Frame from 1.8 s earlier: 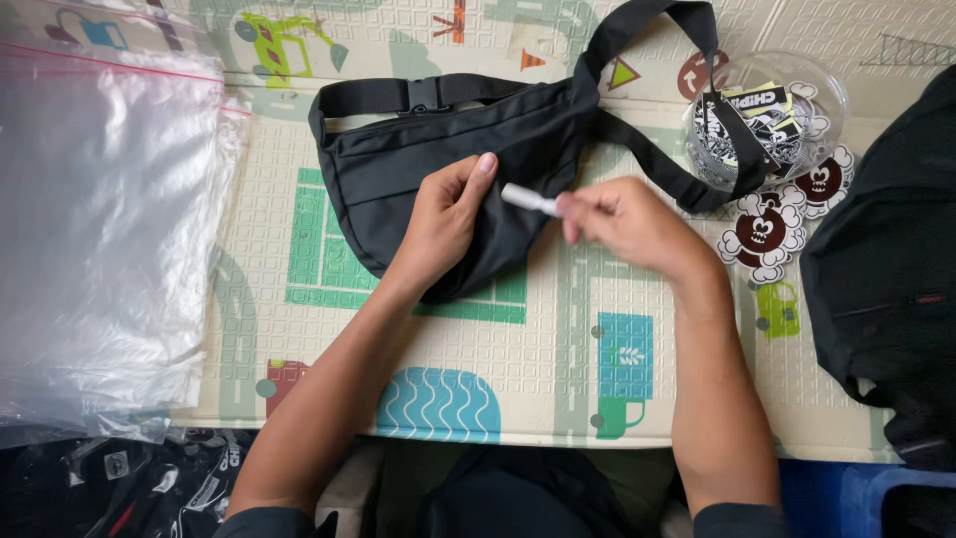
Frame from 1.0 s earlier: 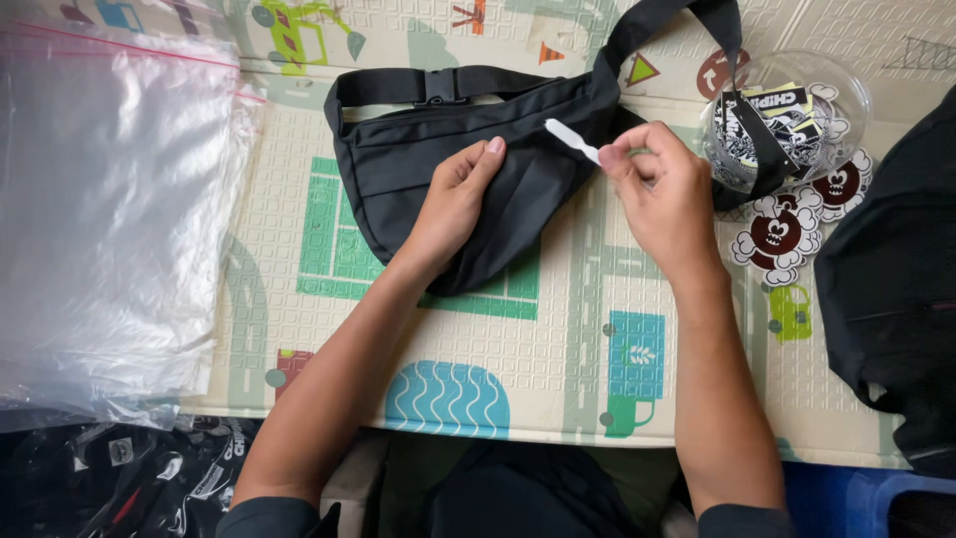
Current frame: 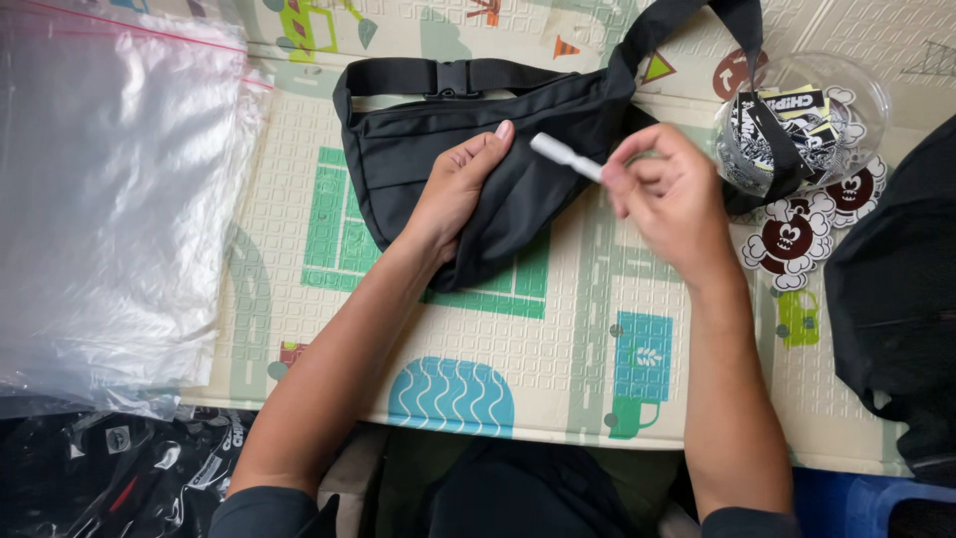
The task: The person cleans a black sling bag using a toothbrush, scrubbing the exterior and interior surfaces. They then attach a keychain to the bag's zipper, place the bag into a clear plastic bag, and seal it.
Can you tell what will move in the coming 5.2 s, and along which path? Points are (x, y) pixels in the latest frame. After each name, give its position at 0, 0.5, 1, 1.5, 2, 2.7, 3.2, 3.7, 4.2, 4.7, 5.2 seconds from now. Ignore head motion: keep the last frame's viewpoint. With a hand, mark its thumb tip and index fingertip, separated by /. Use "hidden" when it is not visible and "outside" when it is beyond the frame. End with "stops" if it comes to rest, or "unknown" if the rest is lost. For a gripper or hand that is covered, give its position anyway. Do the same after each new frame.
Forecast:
black sling bag: (471, 161) (474, 165) (469, 165) (466, 166) (473, 163) (475, 164) (471, 162) (466, 158) (467, 157) (432, 126) (523, 118)
white toothbrush: (589, 169) (581, 164) (637, 125) (555, 222) (518, 277) (529, 234) (486, 280) (518, 230) (508, 277) (546, 182) (623, 125)
left hand: (510, 131)/(508, 165) (521, 138)/(520, 168) (515, 136)/(501, 174) (508, 131)/(509, 161) (485, 118)/(492, 148) (471, 111)/(489, 124) (462, 107)/(492, 117) (457, 99)/(484, 110) (459, 102)/(487, 112) (364, 152)/(395, 144) (574, 192)/(546, 182)
right hand: (604, 167)/(609, 158) (600, 162)/(604, 156) (656, 132)/(667, 135) (570, 216)/(577, 210) (527, 264)/(535, 265) (540, 237)/(549, 233) (490, 278)/(508, 274) (535, 231)/(537, 224) (518, 279)/(514, 272) (532, 209)/(526, 207) (587, 153)/(590, 171)

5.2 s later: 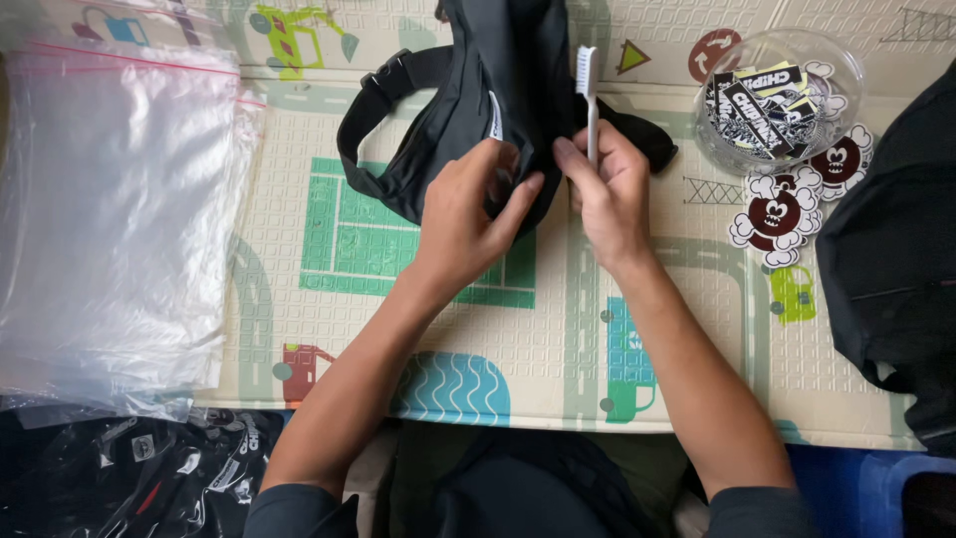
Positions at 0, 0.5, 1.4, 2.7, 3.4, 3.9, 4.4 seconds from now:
black sling bag: (493, 112) (495, 121) (518, 141) (516, 148) (491, 142) (556, 147) (586, 111)
white toothbrush: (592, 112) (537, 195) (511, 235) (534, 172) (587, 119) (676, 87) (733, 51)
left hand: (545, 179)/(518, 171) (476, 139)/(490, 179) (501, 133)/(494, 168) (494, 144)/(499, 168) (500, 143)/(493, 172) (525, 267)/(498, 209) (529, 197)/(528, 203)
right hand: (559, 142)/(565, 160) (543, 198)/(561, 237) (512, 228)/(535, 271) (544, 168)/(562, 214) (579, 147)/(596, 170) (643, 101)/(662, 133) (719, 72)/(685, 101)

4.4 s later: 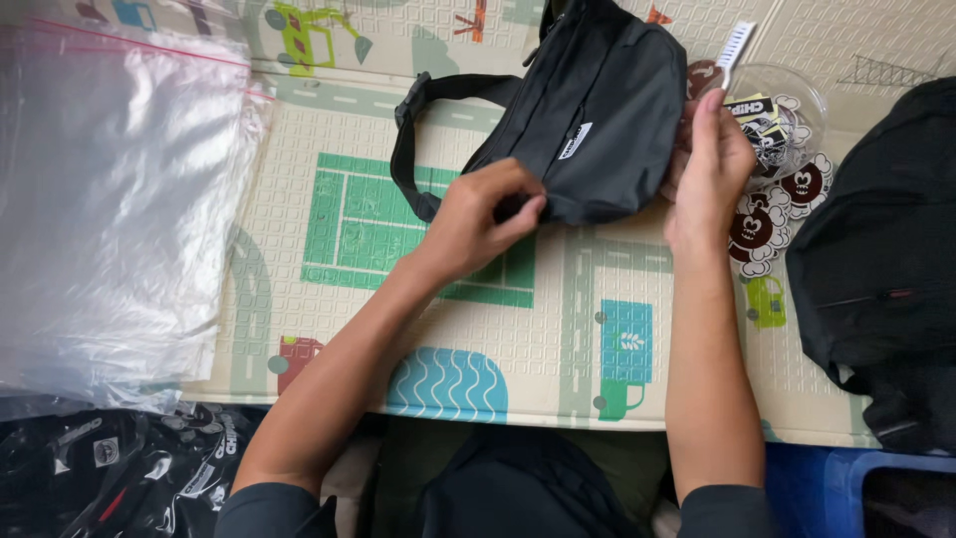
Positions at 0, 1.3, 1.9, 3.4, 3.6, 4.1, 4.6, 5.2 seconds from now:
black sling bag: (595, 123) (556, 102) (575, 118) (586, 131) (590, 127) (588, 128) (563, 133) (553, 127)
white toothbrush: (726, 78) (478, 234) (529, 170) (662, 118) (642, 137) (662, 110) (636, 113) (515, 191)
left hand: (539, 200)/(538, 205) (471, 125)/(474, 130) (491, 131)/(513, 115) (517, 172)/(542, 149) (514, 172)/(546, 159) (519, 173)/(540, 147) (492, 144)/(514, 169) (481, 119)/(483, 167)
right hand: (714, 95)/(681, 120) (479, 231)/(521, 250) (533, 169)/(553, 215) (676, 116)/(654, 189) (654, 135)/(655, 198) (673, 112)/(653, 170) (649, 115)/(632, 190) (520, 193)/(550, 236)

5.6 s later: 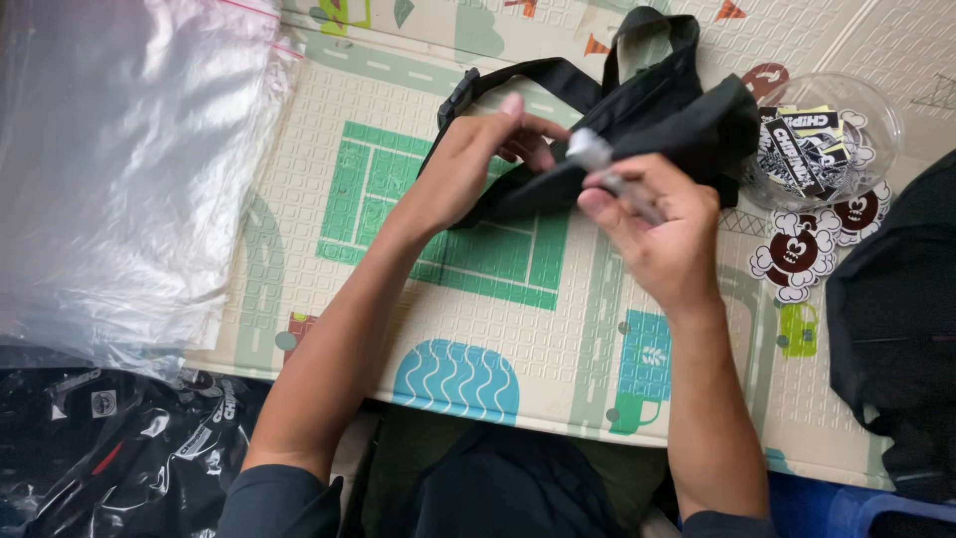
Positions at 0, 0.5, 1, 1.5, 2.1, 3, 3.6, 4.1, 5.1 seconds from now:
black sling bag: (635, 138) (593, 133) (575, 125) (569, 127) (636, 161) (608, 139) (550, 134) (540, 176) (535, 236)
white toothbrush: (615, 179) (618, 125) (486, 210) (506, 177) (497, 263) (603, 191) (545, 48) (749, 84) (606, 302)
left hand: (516, 98)/(570, 141) (464, 216)/(450, 219) (409, 213)/(431, 209) (411, 211)/(432, 195) (467, 265)/(475, 239) (431, 235)/(451, 217) (454, 29)/(464, 26) unknown
right hand: (582, 195)/(597, 186) (610, 135)/(613, 98) (494, 216)/(493, 224) (516, 187)/(511, 211) (510, 275)/(509, 298) (609, 218)/(593, 237) (536, 80)/outside (693, 108)/(743, 176) (601, 302)/(595, 294)

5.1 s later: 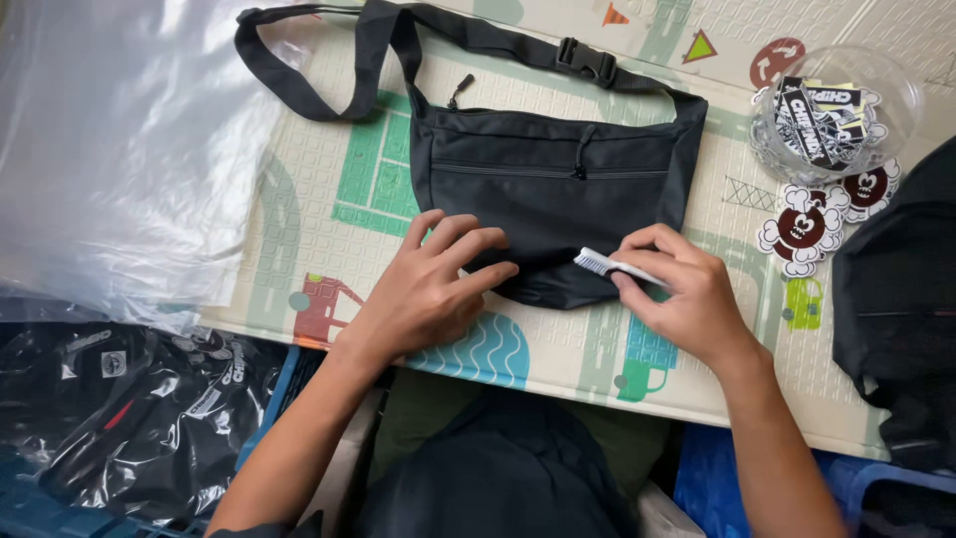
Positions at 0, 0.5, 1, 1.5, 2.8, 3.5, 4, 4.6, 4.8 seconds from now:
white toothbrush: (620, 269) (605, 287) (617, 293) (631, 225) (524, 179) (475, 133) (474, 143) (607, 172) (713, 159)
left hand: (476, 276)/(506, 269) (485, 238)/(498, 237) (521, 249)/(516, 263) (535, 325)/(553, 284) (464, 253)/(426, 133) (468, 273)/(383, 115) (469, 266)/(431, 143) (476, 268)/(450, 158) (469, 237)/(447, 158)
right hand: (614, 270)/(609, 261) (610, 278)/(611, 274) (615, 270)/(615, 266) (644, 235)/(630, 221) (541, 196)/(526, 178) (488, 145)/(474, 138) (501, 146)/(485, 137) (641, 183)/(628, 175) (733, 178)/(718, 169)

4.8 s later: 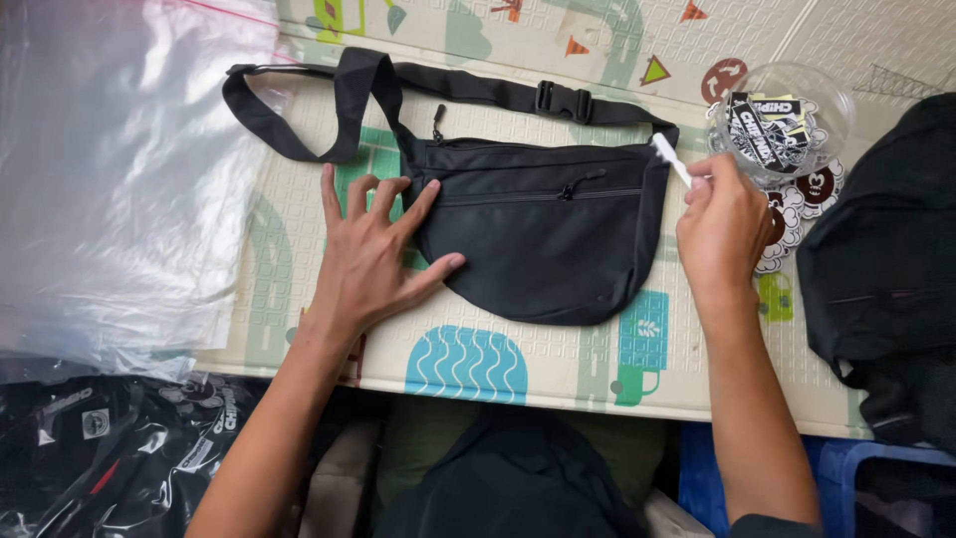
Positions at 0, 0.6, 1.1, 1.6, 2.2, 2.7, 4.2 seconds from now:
white toothbrush: (680, 169) (483, 200) (659, 181) (475, 208) (492, 325) (546, 226) (717, 212)
left hand: (459, 258)/(432, 185) (447, 250)/(415, 169) (449, 251)/(425, 170) (463, 272)/(422, 170) (430, 224)/(424, 172) (456, 251)/(426, 170) (555, 319)/(532, 206)
right hand: (699, 184)/(685, 177) (512, 206)/(498, 201) (673, 198)/(657, 193) (500, 210)/(486, 211) (510, 290)/(495, 298) (568, 243)/(548, 236) (733, 228)/(724, 222)

